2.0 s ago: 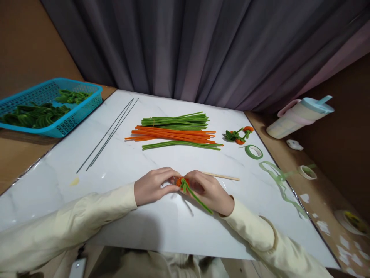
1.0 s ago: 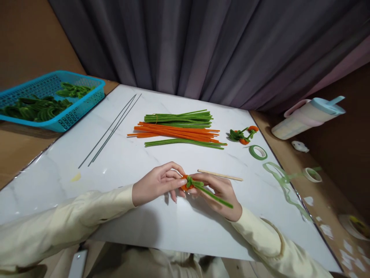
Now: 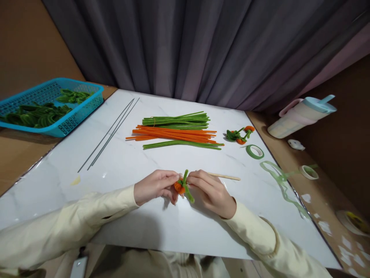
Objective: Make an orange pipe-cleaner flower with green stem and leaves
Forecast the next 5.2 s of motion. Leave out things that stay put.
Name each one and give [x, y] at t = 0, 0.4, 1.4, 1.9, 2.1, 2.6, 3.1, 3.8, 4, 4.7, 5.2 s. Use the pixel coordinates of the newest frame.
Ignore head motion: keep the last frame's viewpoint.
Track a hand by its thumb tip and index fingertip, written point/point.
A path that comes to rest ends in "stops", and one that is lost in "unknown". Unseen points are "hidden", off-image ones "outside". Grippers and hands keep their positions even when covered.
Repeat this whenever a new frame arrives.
orange pipe-cleaner flower with green stem: [182, 186] [185, 186] [183, 187] [186, 188] [185, 184] [185, 184] [181, 182] [182, 197] [180, 195] [179, 206] [178, 194]
left hand: [184, 176]/[183, 188] [186, 183]/[187, 187] [180, 192]/[186, 186] [179, 195]/[189, 190] [178, 190]/[188, 183] [179, 189]/[187, 182] [179, 187]/[182, 182] [185, 200]/[181, 193] [184, 198]/[180, 192] [180, 206]/[179, 200] [178, 192]/[177, 187]
right hand: [193, 186]/[184, 182] [197, 185]/[185, 184] [198, 191]/[194, 197] [188, 192]/[198, 197] [188, 187]/[190, 191] [188, 187]/[188, 192] [189, 190]/[189, 189] [188, 197]/[186, 198] [188, 194]/[185, 202] [187, 205]/[188, 210] [194, 189]/[186, 184]

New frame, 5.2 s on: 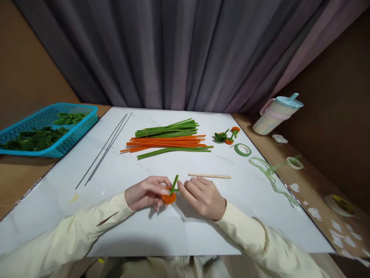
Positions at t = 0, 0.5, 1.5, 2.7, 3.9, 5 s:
orange pipe-cleaner flower with green stem: [170, 196] [168, 194] [169, 196] [175, 189] [171, 187] [172, 190]
left hand: [169, 194]/[169, 191] [166, 190]/[169, 187] [166, 192]/[168, 191] [175, 193]/[175, 186] [171, 193]/[176, 184] [169, 198]/[175, 195]
right hand: [184, 190]/[177, 186] [187, 190]/[179, 187] [181, 194]/[176, 188] [185, 187]/[179, 190] [184, 193]/[175, 190] [184, 201]/[176, 194]

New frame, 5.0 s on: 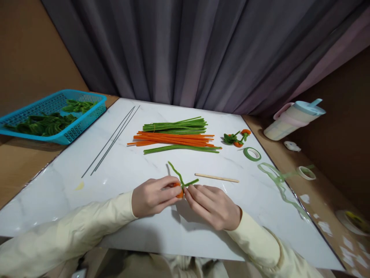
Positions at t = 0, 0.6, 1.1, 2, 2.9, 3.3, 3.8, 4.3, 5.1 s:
orange pipe-cleaner flower with green stem: [180, 189] [179, 185] [180, 167] [179, 167] [180, 168] [182, 171] [187, 178] [184, 174] [183, 176]
left hand: [177, 197]/[182, 194] [177, 193]/[181, 189] [177, 173]/[181, 170] [177, 171]/[181, 170] [177, 173]/[183, 172] [179, 176]/[184, 176] [182, 184]/[184, 186] [180, 177]/[184, 172] [180, 182]/[184, 182]
right hand: [193, 203]/[184, 194] [190, 198]/[185, 193] [188, 176]/[183, 172] [187, 173]/[183, 169] [186, 169]/[184, 174] [197, 153]/[197, 162] [185, 167]/[191, 163] [198, 196]/[185, 197] [189, 176]/[183, 189]

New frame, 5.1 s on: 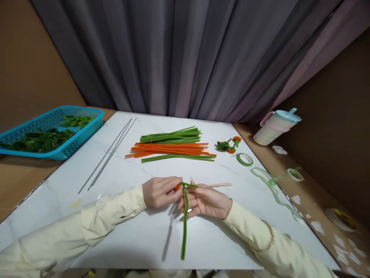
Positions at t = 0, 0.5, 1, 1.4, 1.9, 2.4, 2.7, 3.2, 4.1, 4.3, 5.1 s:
orange pipe-cleaner flower with green stem: [181, 185] [181, 187] [182, 190] [185, 193] [185, 198] [185, 198] [185, 198] [183, 190] [185, 186] stops
left hand: [178, 191]/[182, 190] [179, 193]/[183, 192] [180, 198]/[185, 195] [181, 199]/[187, 198] [180, 200]/[188, 199] [184, 198]/[189, 199] [186, 200]/[189, 202] [183, 191]/[186, 191] [186, 184]/[186, 181] [186, 188]/[188, 183] [187, 186]/[181, 183]
right hand: [186, 184]/[181, 198] [185, 192]/[184, 198] [186, 199]/[186, 202] [186, 201]/[198, 208] [189, 199]/[192, 209] [189, 203]/[193, 212] [191, 201]/[191, 208] [191, 196]/[188, 197] [190, 193]/[185, 181] [191, 191]/[187, 184] [190, 190]/[193, 186]

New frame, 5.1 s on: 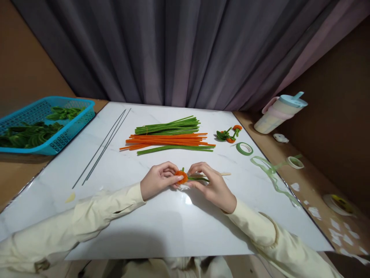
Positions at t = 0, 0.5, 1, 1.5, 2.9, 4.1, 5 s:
left hand: [184, 178]/[179, 175] [182, 175]/[181, 168] [182, 182]/[185, 178] [182, 182]/[181, 179] [181, 182]/[183, 182] [181, 181]/[182, 182] [180, 179]/[182, 172]
right hand: [187, 181]/[191, 177] [187, 173]/[183, 178] [184, 178]/[181, 183] [184, 178]/[182, 183] [185, 180]/[183, 181] [183, 181]/[184, 178] [185, 180]/[182, 176]

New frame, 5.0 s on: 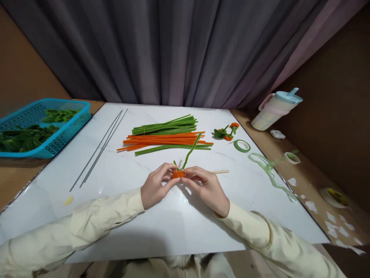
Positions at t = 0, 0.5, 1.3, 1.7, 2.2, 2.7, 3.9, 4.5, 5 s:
orange pipe-cleaner flower with green stem: [179, 174] [180, 177] [182, 190] [183, 188] [181, 189] [182, 189] [179, 183] stops
thin wooden stick: [215, 172] [215, 172] [215, 172] [215, 172] [215, 172] [215, 172] [215, 172] [197, 166] [193, 184]
left hand: [179, 178]/[180, 171] [173, 177]/[181, 176] [178, 195]/[190, 184] [186, 193]/[190, 193] [182, 186]/[185, 186] [180, 185]/[184, 186] [181, 178]/[183, 184] [174, 187]/[182, 186] [174, 185]/[182, 182]
right hand: [183, 179]/[181, 175] [187, 178]/[181, 177] [201, 172]/[195, 172] [185, 187]/[182, 192] [190, 191]/[189, 196] [191, 190]/[189, 194] [196, 176]/[193, 178] [204, 168]/[201, 171] [194, 185]/[187, 181]

